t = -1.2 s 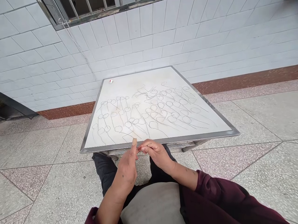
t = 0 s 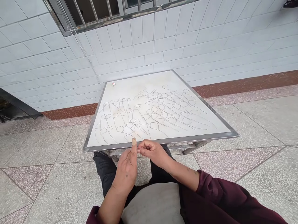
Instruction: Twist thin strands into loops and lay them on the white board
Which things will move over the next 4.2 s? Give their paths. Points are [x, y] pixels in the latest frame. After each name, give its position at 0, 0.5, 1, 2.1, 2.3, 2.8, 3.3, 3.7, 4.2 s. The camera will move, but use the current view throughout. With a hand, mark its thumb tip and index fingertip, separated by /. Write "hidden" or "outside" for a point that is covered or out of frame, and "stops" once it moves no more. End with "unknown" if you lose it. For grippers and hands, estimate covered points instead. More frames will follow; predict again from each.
thin dark wire strand: [137, 150] [137, 149] [137, 148] [135, 149] [134, 149] [133, 149] stops
left hand: [135, 156]/[136, 142] [132, 154]/[131, 143] [132, 153]/[129, 139] [130, 153]/[128, 139] [128, 154]/[127, 140] [129, 153]/[130, 141] [130, 154]/[127, 142] [131, 150]/[117, 139] [129, 151]/[120, 140]
right hand: [136, 151]/[139, 152] [139, 148]/[141, 149] [140, 145]/[141, 146] [139, 147]/[136, 149] [140, 146]/[137, 149] [135, 149]/[133, 149] [134, 148]/[135, 150] [134, 146]/[135, 149] [133, 150]/[134, 152]

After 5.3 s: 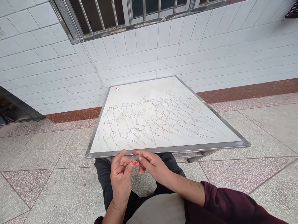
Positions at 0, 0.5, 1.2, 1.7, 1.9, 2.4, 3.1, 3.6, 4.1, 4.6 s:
left hand: [132, 163]/[124, 152] [132, 163]/[124, 151] [137, 165]/[126, 149] [137, 165]/[126, 149] [136, 164]/[127, 149] [131, 163]/[122, 149] [130, 163]/[118, 150] [126, 158]/[115, 149] [128, 157]/[118, 148] [125, 156]/[116, 147]
right hand: [137, 157]/[132, 155] [138, 157]/[134, 157] [140, 157]/[135, 159] [138, 157]/[133, 160] [137, 156]/[132, 159] [137, 153]/[134, 153] [137, 153]/[133, 153] [133, 163]/[133, 162] [134, 164]/[136, 166] [136, 169]/[137, 170]

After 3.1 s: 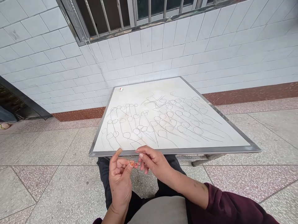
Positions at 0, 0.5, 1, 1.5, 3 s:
left hand: [131, 163]/[120, 150] [128, 158]/[117, 148] [130, 157]/[121, 147] [127, 156]/[118, 146] [134, 158]/[126, 145]
right hand: [139, 154]/[135, 153] [135, 163]/[135, 162] [136, 164]/[137, 166] [138, 169]/[139, 170] [141, 155]/[142, 153]

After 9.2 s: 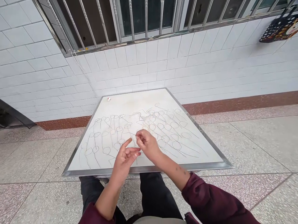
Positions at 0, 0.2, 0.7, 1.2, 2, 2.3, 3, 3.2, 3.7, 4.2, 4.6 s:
thin dark wire strand: [136, 136] [134, 147] [126, 162] [122, 160] [119, 160] [114, 163] [109, 173] [110, 174] [114, 174] stops
left hand: [137, 152]/[132, 140] [129, 159]/[127, 147] [114, 171]/[114, 157] [109, 168]/[108, 159] [112, 178]/[113, 159] [103, 173]/[99, 158] [104, 174]/[93, 159] [108, 175]/[104, 163] [112, 178]/[108, 162] [109, 174]/[111, 156] [105, 176]/[115, 157]
right hand: [138, 139]/[137, 139] [136, 147]/[134, 147] [129, 157]/[133, 149] [127, 155]/[128, 155] [121, 160]/[120, 158] [120, 166]/[117, 164] [112, 177]/[111, 177] [112, 178]/[112, 180] [116, 174]/[115, 176] [120, 174]/[112, 176] [121, 176]/[116, 178]

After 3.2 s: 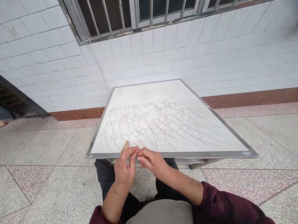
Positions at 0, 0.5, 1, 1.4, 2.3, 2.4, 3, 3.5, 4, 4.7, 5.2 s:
thin dark wire strand: [137, 154] [139, 155] [137, 155] [139, 155] [145, 147] [144, 147] [145, 144] [146, 145] [146, 148] stops
left hand: [136, 154]/[131, 144] [138, 158]/[134, 143] [135, 155]/[138, 137] [130, 156]/[142, 138] [137, 144]/[155, 133] [139, 144]/[155, 133] [142, 143]/[128, 128] [143, 147]/[134, 133] [142, 148]/[134, 133] [144, 148]/[137, 137] [144, 150]/[136, 137]
right hand: [138, 158]/[138, 160] [141, 155]/[141, 156] [145, 156]/[137, 157] [147, 157]/[141, 159] [142, 149]/[141, 149] [143, 148]/[141, 147] [147, 144]/[146, 146] [148, 143]/[149, 143] [148, 145]/[148, 144] [147, 145]/[150, 145] [145, 145]/[148, 146]

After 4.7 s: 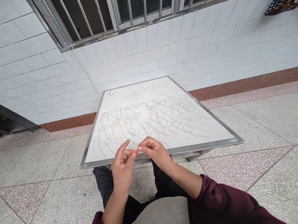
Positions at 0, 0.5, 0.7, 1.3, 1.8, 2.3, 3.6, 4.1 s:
thin dark wire strand: [138, 150] [138, 151] [137, 150] [138, 152] [140, 154] [136, 153] [132, 156] [129, 157]
left hand: [136, 152]/[128, 141] [137, 153]/[128, 142] [136, 152]/[126, 141] [138, 155]/[125, 141] [140, 156]/[129, 143] [137, 156]/[127, 144] [129, 156]/[118, 145] [126, 155]/[115, 145]
right hand: [138, 148]/[142, 148] [137, 148]/[141, 149] [137, 148]/[141, 149] [135, 148]/[132, 147] [135, 148]/[132, 150] [134, 146]/[130, 148] [135, 155]/[133, 151] [133, 160]/[131, 162]

